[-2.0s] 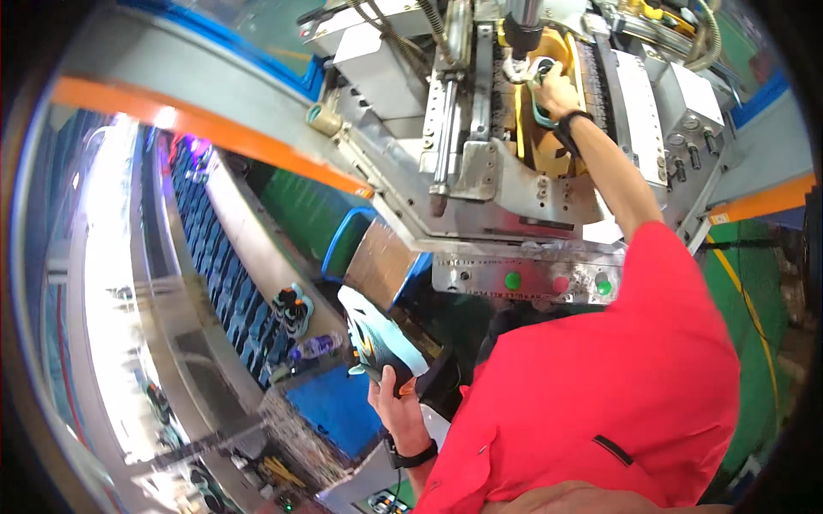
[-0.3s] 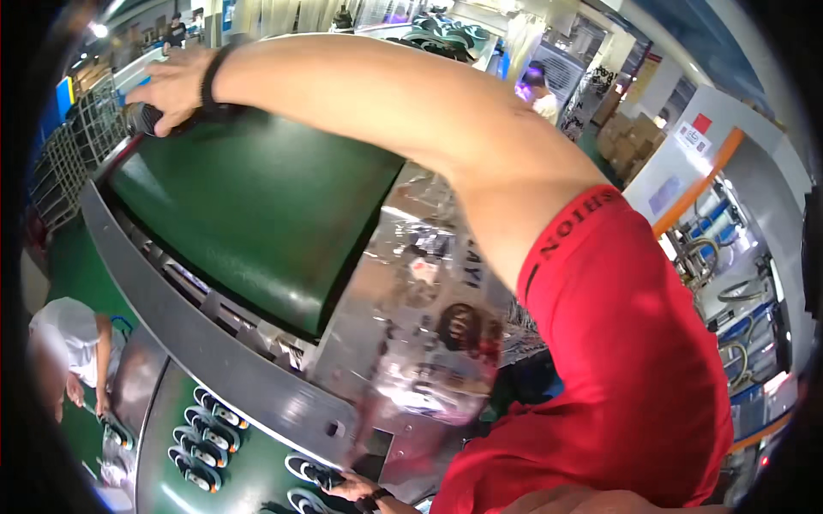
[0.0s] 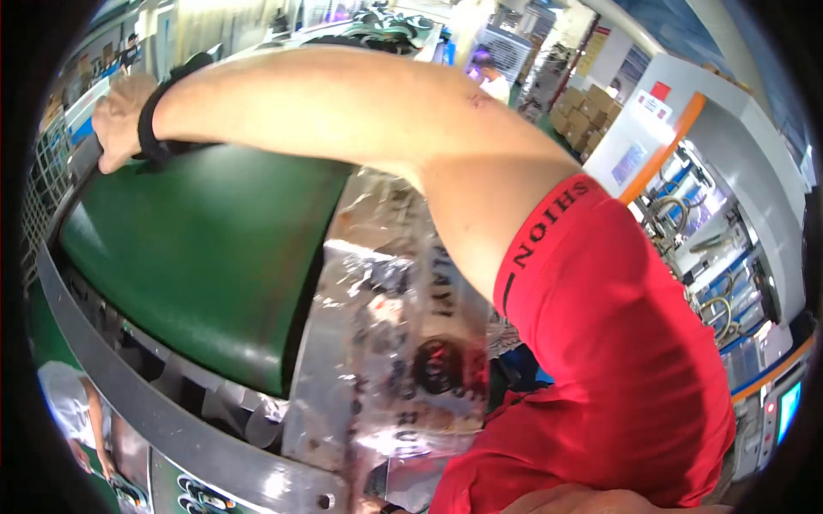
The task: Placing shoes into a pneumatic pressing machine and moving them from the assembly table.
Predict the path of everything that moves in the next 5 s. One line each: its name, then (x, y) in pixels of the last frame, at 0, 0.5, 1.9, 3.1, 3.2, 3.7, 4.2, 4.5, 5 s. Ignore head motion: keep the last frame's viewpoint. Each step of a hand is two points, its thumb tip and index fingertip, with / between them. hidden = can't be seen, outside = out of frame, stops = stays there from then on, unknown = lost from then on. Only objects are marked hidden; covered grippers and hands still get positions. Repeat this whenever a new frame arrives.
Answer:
black and turquoise sneaker: (100, 128) (298, 50) (690, 412) (667, 328) (667, 328) (667, 328) hidden hidden hidden
black and turquoise sneaker: hidden hidden (685, 330) (583, 345) (586, 360) (450, 434) (257, 405) (215, 390) (278, 453)
black and turquoise sneaker: hidden hidden hidden hidden hidden (391, 99) (391, 99) (498, 80) (636, 83)
left hand: (347, 486)/(332, 495) (363, 475)/(344, 479) (650, 342)/(645, 329) (588, 361)/(586, 362) (588, 376)/(583, 377) (453, 438)/(449, 438) (258, 408)/(266, 410) (278, 396)/(271, 400) (509, 375)/(514, 372)
right hand: (107, 171)/(117, 132) (350, 5)/(326, 6) (689, 420)/(694, 422) (602, 355)/(602, 351) (585, 362)/(585, 357) (604, 278)/(603, 271) (424, 61)/(386, 34) (317, 84)/(264, 85) (627, 51)/(609, 26)

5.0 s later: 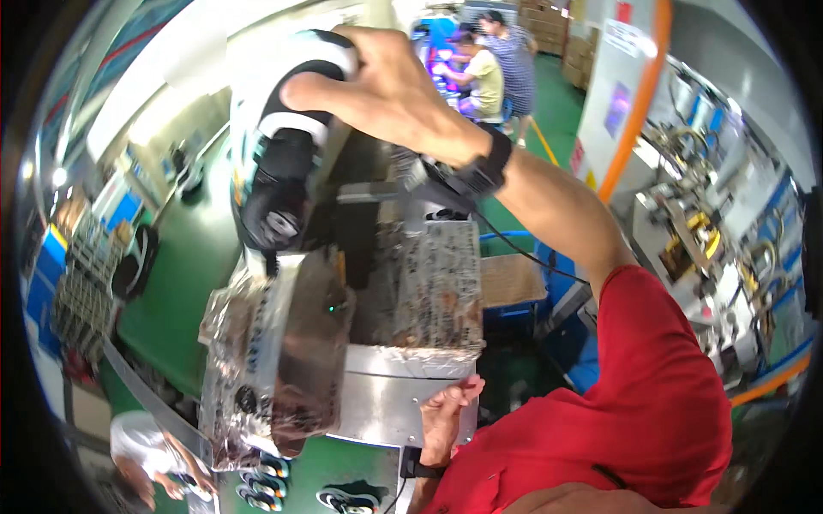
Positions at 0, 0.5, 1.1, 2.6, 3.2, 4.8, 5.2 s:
black and turquoise sneaker: (285, 144) (663, 304) (731, 384) (704, 286) (704, 286) hidden hidden
black and turquoise sneaker: hidden hidden (733, 321) (606, 329) (493, 432) (330, 506) hidden
black and turquoise sneaker: (135, 261) (135, 261) (135, 261) (135, 261) (135, 261) (137, 248) (527, 269)
left hand: (453, 392)/(465, 387) (639, 309)/(648, 301) (724, 332)/(716, 319) (594, 356)/(586, 348) (490, 438)/(486, 436) (400, 410)/(405, 402) (445, 328)/(511, 290)
right hand: (293, 92)/(296, 61) (697, 283)/(681, 268) (729, 395)/(734, 391) (658, 317)/(657, 315) (611, 294)/(609, 288) (133, 215)/(135, 195) (519, 152)/(492, 130)

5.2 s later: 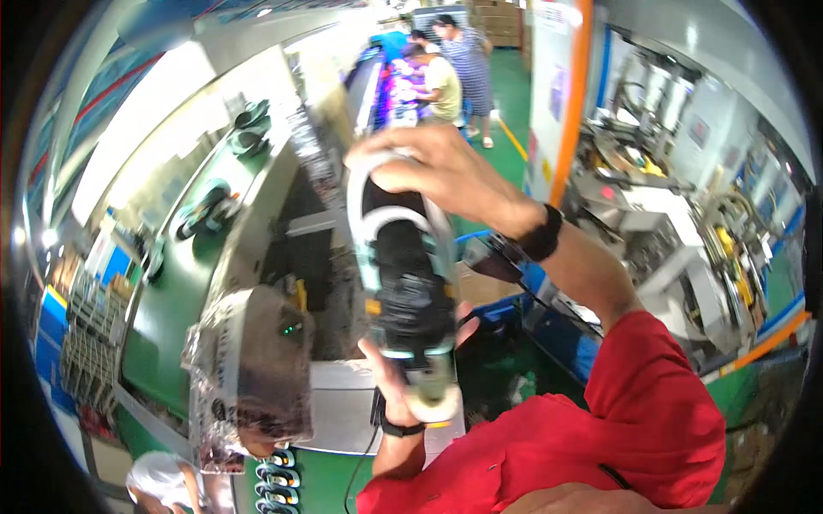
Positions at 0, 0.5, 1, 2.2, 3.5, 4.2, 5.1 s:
black and turquoise sneaker: (405, 283) (683, 278) (728, 342) (679, 254) hidden hidden hidden
black and turquoise sneaker: hidden (733, 273) (683, 250) (598, 297) outside outside outside
black and turquoise sneaker: hidden hidden hidden hidden (170, 327) (376, 268) (714, 301)
left hand: (368, 341)/(432, 297) (672, 281)/(667, 268) (674, 267)/(665, 248) (572, 338)/(568, 329) (374, 511)/outside (389, 390)/(392, 350) (693, 313)/(693, 301)
right hand: (380, 176)/(363, 159) (690, 300)/(690, 285) (731, 348)/(738, 346) (608, 317)/(606, 310) (168, 339)/(166, 321) (432, 260)/(376, 203) (714, 313)/(715, 309)

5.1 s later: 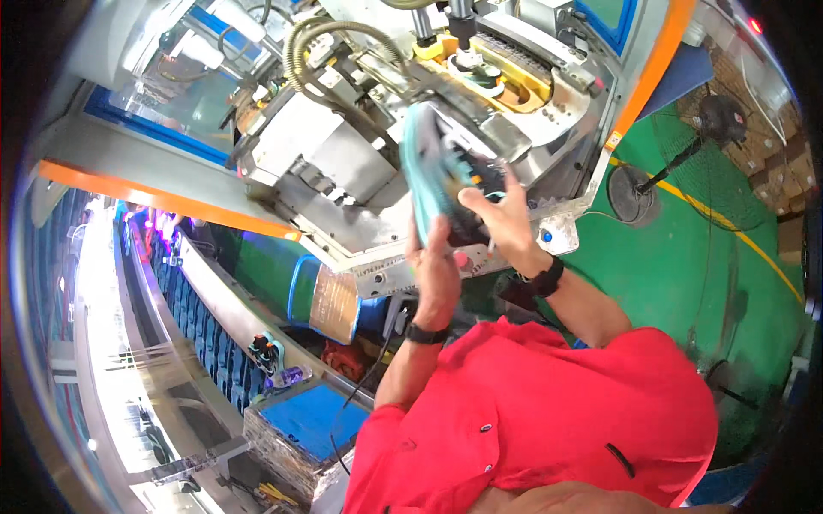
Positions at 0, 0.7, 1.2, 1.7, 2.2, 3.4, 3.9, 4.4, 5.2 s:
black and turquoise sneaker: (446, 177) (532, 99) (416, 107) (391, 112) (391, 112) hidden hidden hidden hidden
black and turquoise sneaker: (477, 75) (401, 97) (322, 210) (303, 308) (324, 310) (406, 464) (453, 513) (453, 513) hidden
left hand: (437, 221)/(426, 198) (423, 110)/(402, 108) (340, 252)/(343, 241) (314, 340)/(319, 335) (330, 340)/(334, 333) (417, 454)/(421, 451) (453, 496)/(461, 504) (461, 492)/(467, 502) (275, 432)/(257, 411)
right hand: (470, 181)/(475, 156) (546, 103)/(559, 86) (409, 94)/(421, 80) (383, 237)/(379, 233) (373, 207)/(366, 200) (201, 197)/(194, 189) outside outside (256, 430)/(228, 396)

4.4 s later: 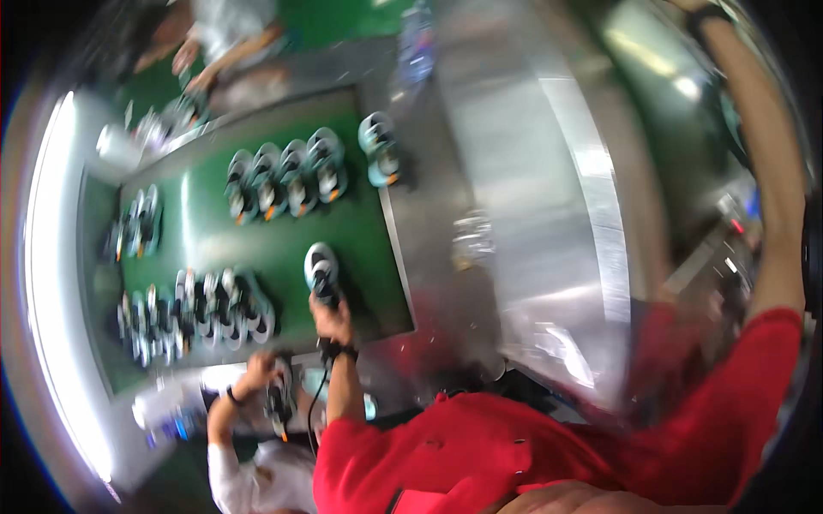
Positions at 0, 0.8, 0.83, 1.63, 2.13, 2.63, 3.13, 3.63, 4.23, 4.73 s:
black and turquoise sneaker: hidden (662, 460) (652, 472) outside outside (582, 509) (582, 509) hidden hidden hidden
black and turquoise sneaker: hidden outside outside outside outside (615, 478) (561, 483) (443, 331) (352, 165) hidden
left hand: (339, 299)/(317, 286) (642, 479)/(657, 456) (637, 485)/(650, 467) (570, 512)/(582, 502) outside/(589, 507) (573, 465)/(587, 454) (531, 457)/(529, 447) (424, 306)/(416, 303) (368, 195)/(351, 183) (535, 392)/(539, 377)
right hand: outside (650, 500)/(667, 486) (643, 508)/(657, 494) outside outside (588, 509)/(592, 507) (551, 459)/(554, 457) (726, 381)/(738, 375) (674, 89)/(680, 49) unknown

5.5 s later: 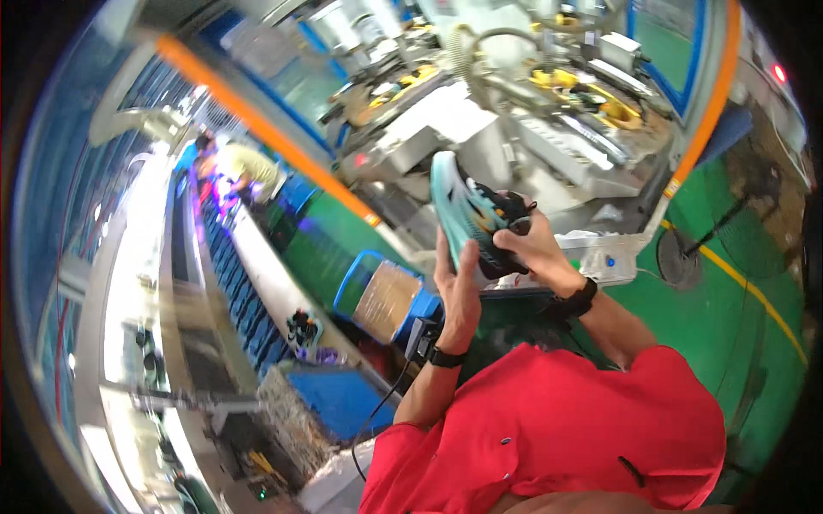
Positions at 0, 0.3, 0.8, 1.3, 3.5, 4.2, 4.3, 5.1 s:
black and turquoise sneaker: (478, 216) (602, 178) (643, 158) (511, 136) hidden hidden hidden hidden
black and turquoise sneaker: (589, 99) (589, 99) (510, 107) (440, 168) outside outside hidden hidden
black and turquoise sneaker: hidden hidden hidden hidden outside (230, 427) (245, 400) (630, 163)
left hand: (470, 242)/(450, 220) (540, 150)/(527, 151) (519, 140)/(507, 137) (445, 239)/(441, 231) outside (272, 418)/(243, 435) (284, 385)/(260, 398) (540, 132)/(522, 131)
right hand: (495, 232)/(501, 198) (610, 188)/(621, 169) (654, 167)/(665, 151) (507, 123)/(516, 118) outside (234, 449)/(191, 418) (251, 426)/(210, 388) (637, 179)/(646, 161)

